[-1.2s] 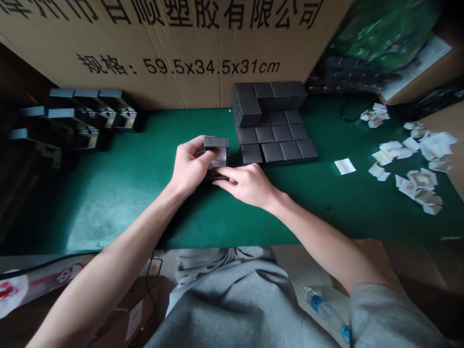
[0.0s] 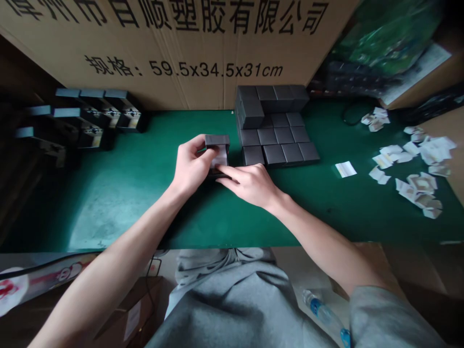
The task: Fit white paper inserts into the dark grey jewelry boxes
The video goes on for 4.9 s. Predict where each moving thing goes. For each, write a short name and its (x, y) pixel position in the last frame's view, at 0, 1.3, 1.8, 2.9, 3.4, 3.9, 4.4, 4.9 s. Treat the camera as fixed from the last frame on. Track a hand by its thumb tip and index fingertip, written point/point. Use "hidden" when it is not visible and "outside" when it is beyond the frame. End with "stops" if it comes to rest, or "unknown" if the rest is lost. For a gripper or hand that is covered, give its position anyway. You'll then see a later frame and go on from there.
left hand: (217, 151)/(223, 146) (228, 154)/(223, 150) (227, 155)/(223, 149) (227, 153)/(223, 147) (228, 156)/(225, 150) stops

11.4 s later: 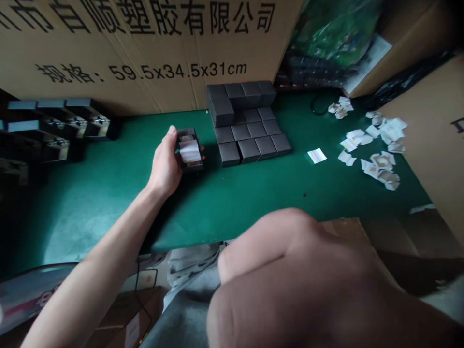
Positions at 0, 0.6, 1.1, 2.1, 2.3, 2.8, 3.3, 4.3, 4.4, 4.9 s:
white paper insert: hidden hidden hidden hidden hidden hidden (271, 126) (242, 115) (244, 112) (237, 108)
small bunch of white paper inserts: hidden hidden hidden hidden hidden hidden (276, 138) (246, 136) (247, 134) (240, 128)

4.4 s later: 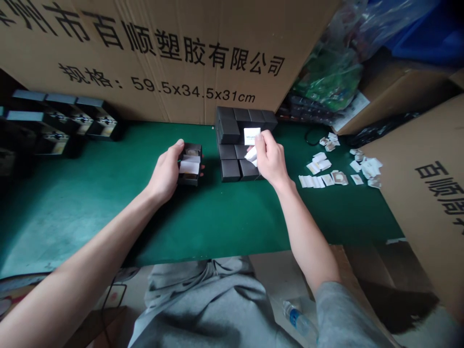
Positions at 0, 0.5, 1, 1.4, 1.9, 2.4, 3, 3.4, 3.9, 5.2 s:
dark grey jewelry box: (189, 164) (189, 162) (193, 167) (200, 170) (202, 173) (204, 173) (204, 172) (205, 173) (192, 163) (188, 157)
white paper insert: (189, 167) (190, 165) (193, 170) (199, 173) (201, 176) (204, 177) (205, 179) (204, 179) (195, 166) (193, 162)
white paper insert: (252, 135) (248, 132) (215, 158) (202, 164) (203, 164) (204, 164) (202, 165) (206, 166) (190, 153) (185, 148)
left hand: (183, 139)/(197, 152) (179, 137)/(194, 147) (188, 139)/(204, 152) (191, 144)/(207, 158) (203, 155)/(205, 164) (209, 165)/(209, 165) (211, 170)/(209, 165) (209, 166)/(210, 167) (198, 152)/(194, 151) (190, 149)/(188, 148)
right hand: (257, 135)/(253, 148) (257, 138)/(248, 145) (226, 161)/(218, 154) (215, 171)/(205, 168) (215, 170)/(204, 167) (217, 167)/(207, 166) (216, 168)/(209, 167) (216, 165)/(212, 157) (219, 168)/(208, 161) (218, 170)/(207, 167)

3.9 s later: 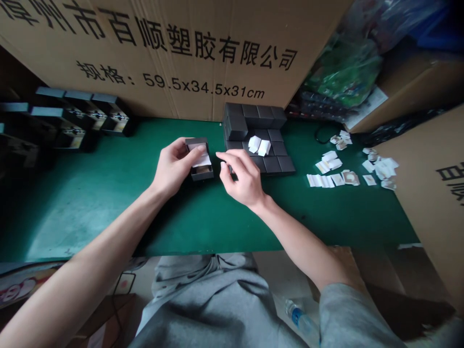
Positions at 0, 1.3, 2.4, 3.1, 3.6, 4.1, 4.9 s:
left hand: (206, 148)/(202, 147) (198, 144)/(196, 143) (209, 152)/(204, 141) (216, 163)/(205, 149) (215, 164)/(209, 155) (214, 165)/(211, 157) (214, 163)/(214, 154)
right hand: (226, 164)/(215, 157) (225, 166)/(214, 163) (215, 169)/(210, 163) (210, 176)/(205, 172) (212, 175)/(204, 169) (210, 176)/(204, 172) (209, 177)/(210, 171)

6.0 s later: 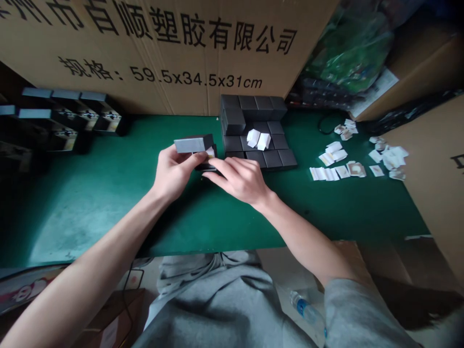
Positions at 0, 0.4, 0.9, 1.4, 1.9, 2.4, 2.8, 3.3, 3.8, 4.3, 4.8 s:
dark grey jewelry box: (196, 153) (186, 147) (190, 145) (192, 143) (197, 149) (207, 154) (210, 158) (208, 156) (200, 150) (199, 153) (196, 151)
white paper insert: (209, 155) (203, 152) (196, 150) (196, 147) (201, 152) hidden hidden hidden hidden hidden hidden
white paper insert: (207, 151) (188, 142) (193, 142) (194, 140) (199, 147) (207, 153) (209, 157) (208, 153) (200, 148) stops
left hand: (207, 153)/(205, 145) (199, 140)/(197, 142) (205, 152)/(197, 144) (204, 151)/(199, 144) (201, 153)/(203, 152) (207, 157)/(212, 152) (206, 160)/(212, 157) (210, 158)/(209, 152) (205, 154)/(202, 146) (207, 153)/(201, 148) (205, 153)/(198, 148)
right hand: (206, 174)/(210, 165) (217, 166)/(213, 166) (218, 167)/(213, 168) (217, 168)/(210, 167) (216, 169)/(209, 167) (210, 172)/(206, 160) (205, 175)/(207, 161) (207, 177)/(209, 176) (207, 179)/(214, 184) stops

